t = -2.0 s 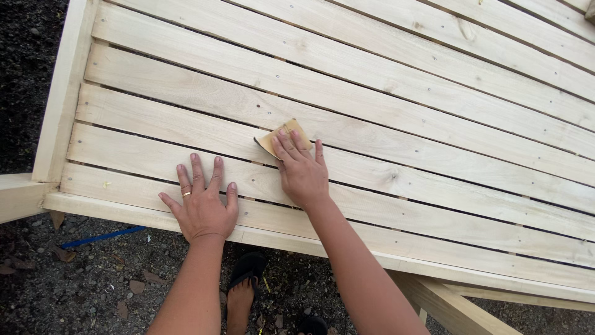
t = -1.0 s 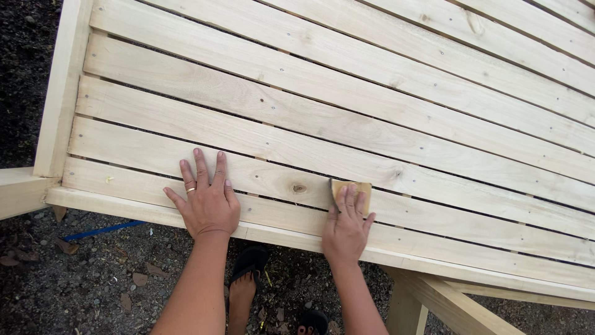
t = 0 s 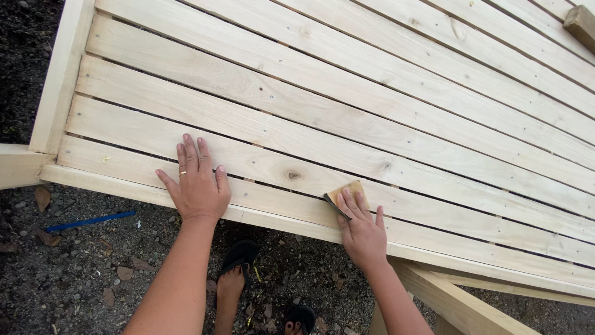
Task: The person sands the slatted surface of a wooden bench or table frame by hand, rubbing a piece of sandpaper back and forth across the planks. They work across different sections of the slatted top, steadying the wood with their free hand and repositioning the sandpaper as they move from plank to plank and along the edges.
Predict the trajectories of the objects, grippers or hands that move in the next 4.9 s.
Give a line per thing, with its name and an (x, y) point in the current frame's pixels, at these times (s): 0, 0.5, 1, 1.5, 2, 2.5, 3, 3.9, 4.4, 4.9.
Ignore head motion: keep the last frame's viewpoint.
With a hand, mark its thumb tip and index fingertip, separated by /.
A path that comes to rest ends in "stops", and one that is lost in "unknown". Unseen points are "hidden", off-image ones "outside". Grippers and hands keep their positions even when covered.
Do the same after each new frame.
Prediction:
tan sandpaper piece: (347, 198) (261, 165) (237, 172) (306, 208) (377, 237) (348, 229) (295, 214) (335, 206) (396, 225) (340, 206)
left hand: (216, 169)/(195, 138) (196, 162)/(184, 130) (194, 164)/(182, 132) (195, 163)/(183, 131) (196, 164)/(184, 133) (195, 165)/(184, 134) (194, 164)/(183, 132) stops
right hand: (340, 215)/(339, 195) (265, 194)/(258, 174) (231, 200)/(227, 179) (303, 223)/(295, 208) (366, 242)/(363, 227) (349, 237)/(347, 228) (296, 229)/(294, 219) (326, 217)/(329, 200) (386, 232)/(389, 217) (341, 223)/(333, 205)

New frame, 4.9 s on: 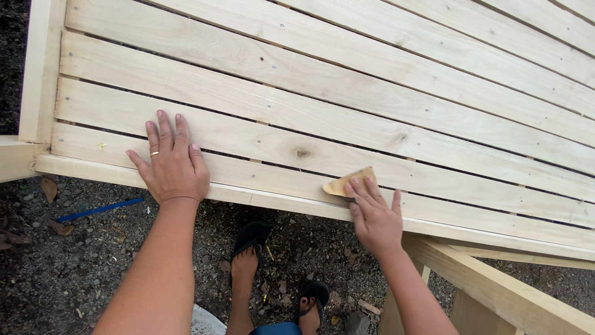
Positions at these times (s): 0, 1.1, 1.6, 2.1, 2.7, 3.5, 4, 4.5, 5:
tan sandpaper piece: (351, 183) (254, 174) (304, 183) (397, 199) (348, 201) (341, 203) (385, 210) (312, 199) (247, 188)
right hand: (353, 200)/(344, 182) (256, 196)/(252, 185) (298, 198)/(299, 184) (391, 207)/(392, 195) (360, 212)/(356, 206) (351, 207)/(344, 201) (396, 213)/(391, 207) (326, 202)/(322, 199) (268, 194)/(263, 191)

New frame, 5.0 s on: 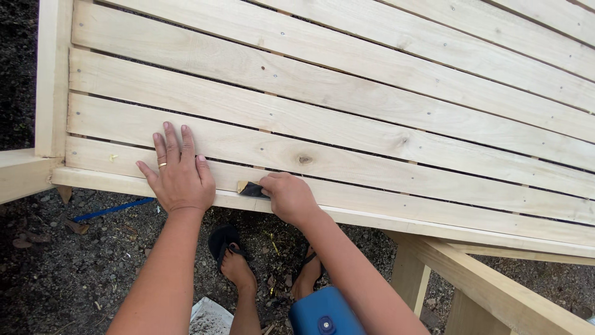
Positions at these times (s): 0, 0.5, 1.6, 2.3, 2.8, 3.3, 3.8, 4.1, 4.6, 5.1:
tan sandpaper piece: (252, 189) (455, 186) (281, 108) (287, 84) (249, 93) (440, 110) (376, 85) (324, 70) (460, 100) (412, 129)
left hand: (201, 160)/(184, 126) (206, 159)/(188, 127) (204, 162)/(190, 130) (203, 169)/(189, 135) (206, 176)/(193, 144) (217, 121)/(186, 88) (210, 103)/(180, 70) (212, 110)/(182, 78) stops
right hand: (272, 194)/(267, 191) (453, 200)/(455, 194) (289, 127)/(272, 113) (297, 107)/(277, 88) (252, 111)/(242, 92) (423, 116)/(429, 102) (370, 101)/(363, 80) (312, 88)/(311, 65) (442, 103)/(448, 89) (406, 145)/(401, 124)

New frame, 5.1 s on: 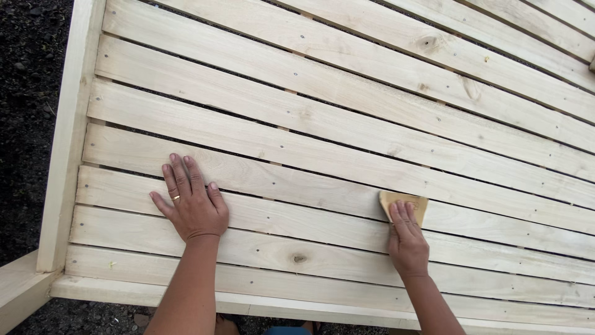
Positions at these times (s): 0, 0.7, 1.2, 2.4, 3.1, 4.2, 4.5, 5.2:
tan sandpaper piece: (403, 207) (370, 214) (361, 284) (359, 282) (286, 271) (322, 266) (248, 247) (167, 241)
left hand: (211, 184)/(185, 156) (208, 171)/(180, 141) (222, 247)/(201, 214) (261, 259)/(235, 224) (258, 251)/(239, 220) (185, 326)/(160, 314) (184, 331)/(152, 323) (184, 296)/(151, 283)
right hand: (398, 221)/(393, 202) (371, 231)/(362, 214) (346, 287)/(348, 275) (337, 290)/(349, 274) (278, 293)/(281, 271) (329, 288)/(309, 269) (268, 268)/(247, 255) (188, 257)/(158, 246)

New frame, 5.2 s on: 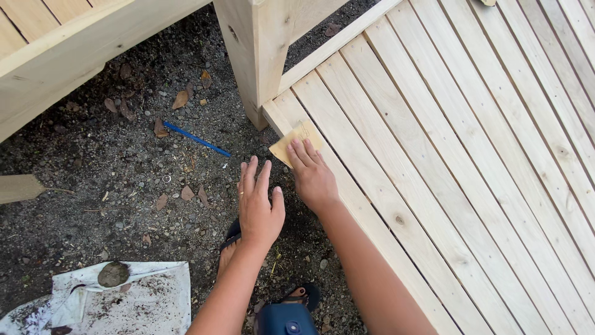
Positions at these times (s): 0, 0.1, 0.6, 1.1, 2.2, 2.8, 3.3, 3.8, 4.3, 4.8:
tan sandpaper piece: (297, 144) (327, 185) (309, 185) (316, 168) (302, 168) (295, 158) (299, 160) (295, 149) (290, 143) (282, 140)
left hand: (276, 190)/(266, 163) (282, 188)/(269, 163) (290, 189)/(290, 189) (309, 157)/(270, 158) (289, 154)/(290, 154) (281, 150)/(281, 153) (286, 150)/(281, 155) (283, 139)/(278, 147) (279, 134)/(276, 144) (268, 131)/(271, 147)
right hand: (297, 168)/(289, 143) (328, 207)/(318, 183) (342, 211)/(346, 184) (343, 188)/(358, 165) (339, 196)/(352, 174) stops

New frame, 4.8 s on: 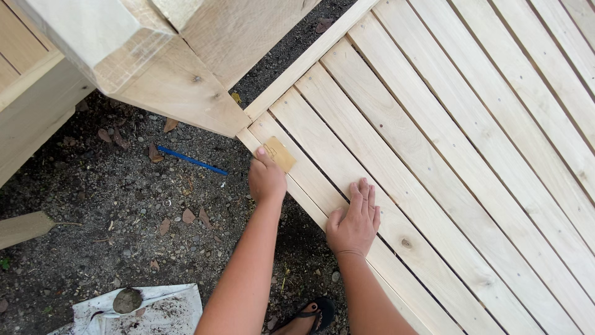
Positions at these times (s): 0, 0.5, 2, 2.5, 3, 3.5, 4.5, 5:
tan sandpaper piece: (277, 154) (287, 169) (315, 206) (273, 162) (291, 186) (280, 179) (310, 211) (320, 262)
left hand: (259, 148)/(267, 162) (270, 162)/(269, 165) (305, 198)/(302, 201) (262, 163)/(261, 165) (281, 188)/(274, 188) (269, 178)/(261, 179) (300, 206)/(268, 197) (319, 247)/(301, 236)
right hand: (341, 210)/(354, 184) (340, 211)/(353, 184) (371, 231)/(380, 205) (393, 266)/(413, 246) (392, 267)/(413, 247) (388, 266)/(409, 246) (383, 265)/(407, 247) (383, 261)/(409, 244)

